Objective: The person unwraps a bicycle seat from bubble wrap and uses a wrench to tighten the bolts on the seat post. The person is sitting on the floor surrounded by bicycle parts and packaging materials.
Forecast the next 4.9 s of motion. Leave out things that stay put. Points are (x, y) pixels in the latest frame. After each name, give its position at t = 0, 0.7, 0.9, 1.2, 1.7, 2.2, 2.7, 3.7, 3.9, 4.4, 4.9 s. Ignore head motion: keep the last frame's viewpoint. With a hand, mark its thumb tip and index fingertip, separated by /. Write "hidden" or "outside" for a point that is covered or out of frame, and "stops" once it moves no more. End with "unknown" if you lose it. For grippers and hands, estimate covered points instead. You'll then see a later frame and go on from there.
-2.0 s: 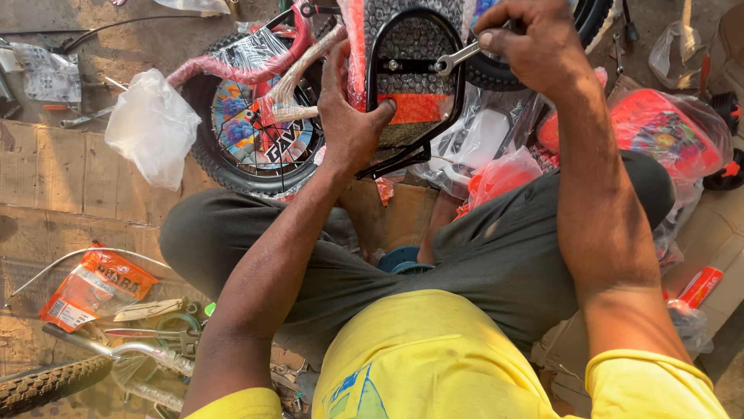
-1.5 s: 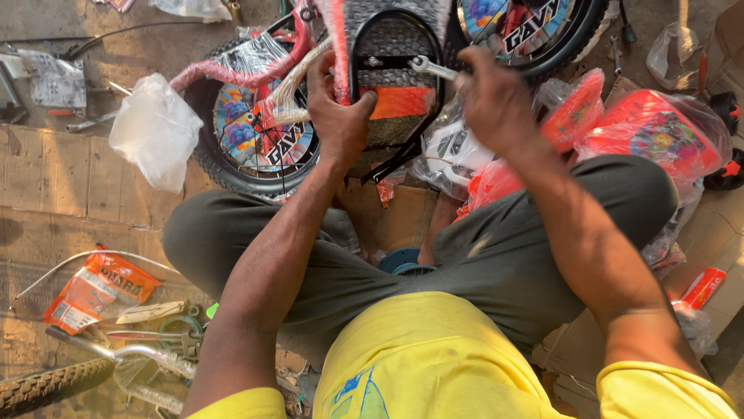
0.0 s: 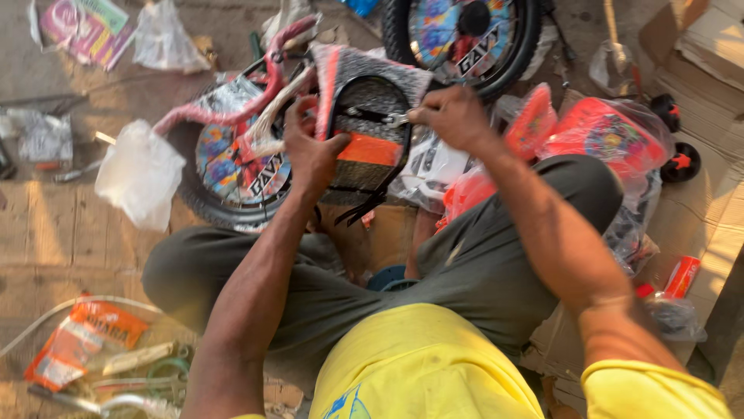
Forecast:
black bicycle rack with bubble-wrapped red seat: (366, 134) (354, 116) (364, 97) (364, 112) (357, 109) (367, 117) (341, 85) (343, 76) (346, 76) (345, 84) (348, 85)
silver wrench: (407, 118) (407, 80) (407, 69) (407, 53) (432, 58) (458, 42) (353, 138) hidden hidden (366, 141) (358, 141)
left hand: (347, 139)/(315, 102) (303, 69)/(298, 63) (276, 58)/(310, 42) (294, 83)/(329, 74) (284, 90)/(323, 75) (334, 94)/(335, 100) (309, 91)/(305, 92) (330, 83)/(312, 60) (333, 91)/(316, 71) (328, 88)/(312, 68) (337, 94)/(317, 78)
right hand: (412, 115)/(421, 117) (413, 74)/(403, 85) (418, 67)/(402, 85) (413, 60)/(399, 76) (414, 65)/(391, 75) (429, 52)/(422, 52) (354, 141)/(354, 129) (361, 144)/(376, 138) (376, 142)/(381, 141) (357, 141)/(380, 139) (367, 138)/(378, 140)

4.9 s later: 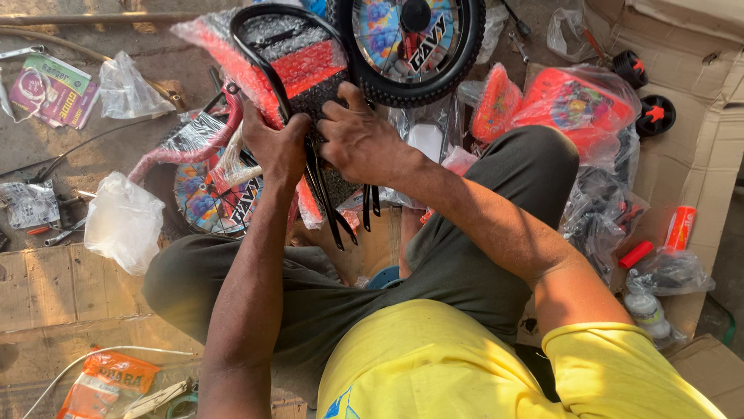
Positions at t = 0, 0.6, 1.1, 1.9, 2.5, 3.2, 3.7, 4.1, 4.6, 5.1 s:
black bicycle rack with bubble-wrapped red seat: (308, 102) (282, 107) (289, 114) (291, 116) (298, 117) (273, 110) (289, 111) (283, 105) (292, 108) (278, 113)
silver wrench: (327, 155) (315, 157) (311, 139) (306, 183) (313, 138) (293, 187) (328, 159) (322, 176) (314, 150) (318, 186)
left hand: (299, 113)/(277, 101) (238, 109)/(227, 108) (269, 116)/(249, 107) (250, 115)/(236, 117) (265, 111)/(250, 114) (240, 121)/(188, 109) (267, 121)/(225, 102) (255, 118)/(212, 100) (270, 118)/(230, 105) (241, 121)/(197, 105)
right hand: (336, 150)/(346, 150) (345, 187)/(326, 176) (306, 109)/(308, 104) (327, 226)/(309, 219) (305, 115)/(312, 122) (308, 186)/(306, 213) (345, 161)/(341, 153) (335, 184)/(332, 188) (328, 144)/(326, 141) (327, 192)/(329, 204)

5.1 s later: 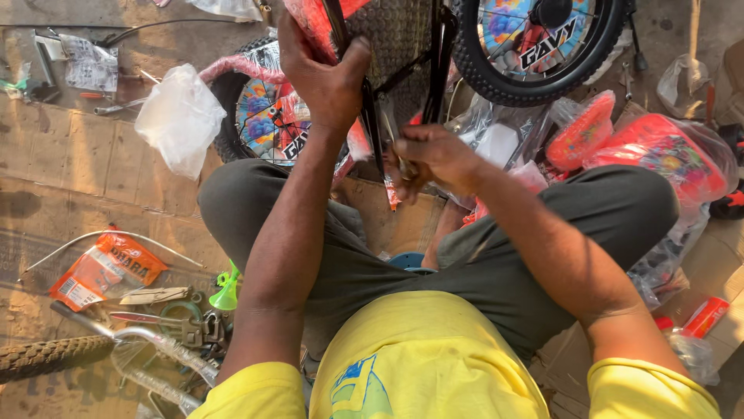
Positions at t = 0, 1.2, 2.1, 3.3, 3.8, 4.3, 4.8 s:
black bicycle rack with bubble-wrapped red seat: (395, 44) (394, 6) outside (400, 7) outside (401, 6) (387, 9)
silver wrench: (395, 140) (398, 93) (400, 103) (403, 119) (411, 80) (405, 82) (410, 91)
left hand: (354, 39)/(316, 4) (376, 34)/(345, 13) (373, 24)/(343, 8) (381, 28)/(350, 13) (377, 10)/(349, 2) (380, 19)/outside (367, 24)/(340, 9)
right hand: (402, 149)/(398, 162) (393, 101)/(411, 90) (394, 90)/(389, 113) (398, 90)/(394, 108) (397, 86)/(406, 86) (397, 80)/(403, 87) (398, 94)/(405, 96)

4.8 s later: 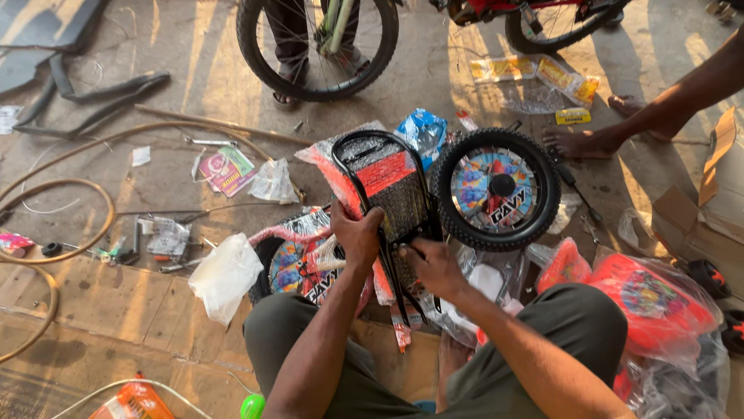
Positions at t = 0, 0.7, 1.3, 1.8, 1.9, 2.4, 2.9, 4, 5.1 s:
black bicycle rack with bubble-wrapped red seat: (389, 200) (398, 207) (397, 209) (393, 208) (391, 207) (394, 211) (397, 215) (370, 207) (415, 334)
silver wrench: (412, 251) (408, 257) (409, 258) (398, 263) (406, 282) (402, 266) hidden hidden hidden
left hand: (377, 209)/(359, 202) (384, 216)/(365, 205) (381, 217)/(363, 207) (379, 216)/(361, 207) (376, 216)/(359, 207) (382, 219)/(363, 208) (388, 223)/(366, 211) (345, 215)/(328, 215) (390, 358)/(390, 300)
right hand: (402, 254)/(408, 255) (399, 260)/(409, 256) (397, 260)/(406, 257) (394, 256)/(397, 269) (394, 255)/(394, 272) (396, 270)/(405, 263) (399, 266)/(408, 264) (417, 239)/(437, 224) (429, 284)/(411, 262)

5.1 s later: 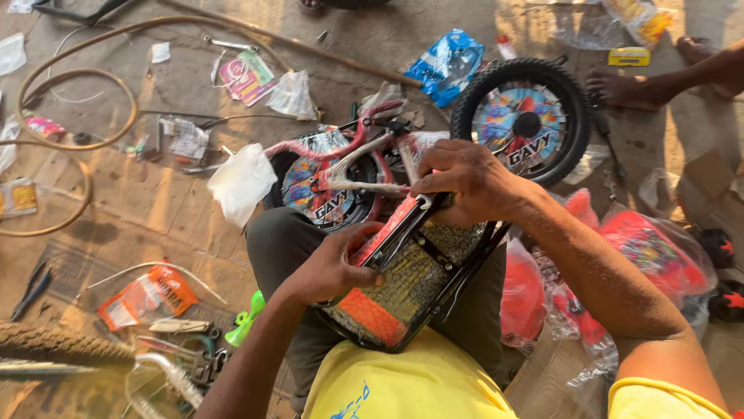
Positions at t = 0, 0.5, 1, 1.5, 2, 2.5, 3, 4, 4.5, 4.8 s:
black bicycle rack with bubble-wrapped red seat: (409, 265) (436, 250) (426, 261) (423, 260) (428, 265) (427, 259) (431, 265) (441, 233) (438, 251) (437, 253)
silver wrench: hidden (502, 215) (441, 263) (439, 267) (453, 271) (442, 271) (480, 228) (415, 263) (466, 243) (462, 245)
left hand: (381, 284)/(391, 229) (407, 271)/(401, 220) (388, 291)/(396, 236) (394, 290)/(398, 236) (393, 293)/(401, 234) (406, 281)/(419, 217) (408, 281)/(418, 216) (396, 266)/(407, 208) (403, 276)/(406, 213) (407, 278)/(404, 214)
right hand: (433, 219)/(417, 194) (486, 217)/(486, 207) (441, 253)/(442, 233) (440, 263)/(446, 248) (446, 260)/(454, 246) (446, 261)/(449, 247) (494, 242)/(485, 228) (419, 297)/(417, 278) (486, 251)/(497, 246) (484, 254)/(486, 248)

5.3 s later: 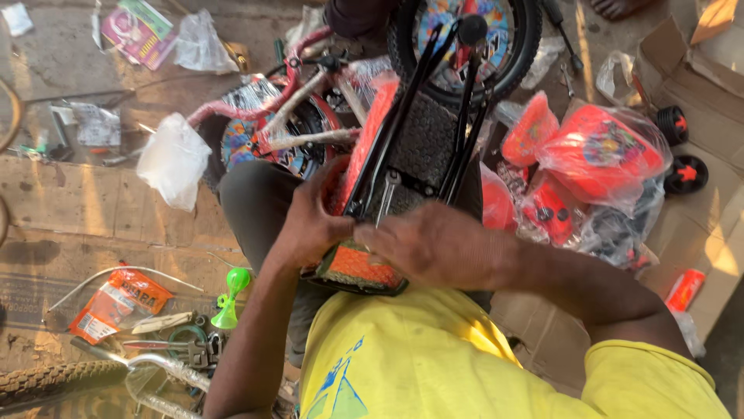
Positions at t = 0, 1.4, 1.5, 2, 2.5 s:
black bicycle rack with bubble-wrapped red seat: (401, 180) (383, 194) stops
silver wrench: (386, 204) (394, 191) (392, 187) (399, 175) (397, 179)
right hand: (380, 257)/(367, 235) (402, 203)/(400, 185) (401, 199)/(400, 184) (404, 181)/(401, 168) (401, 184)/(399, 173)

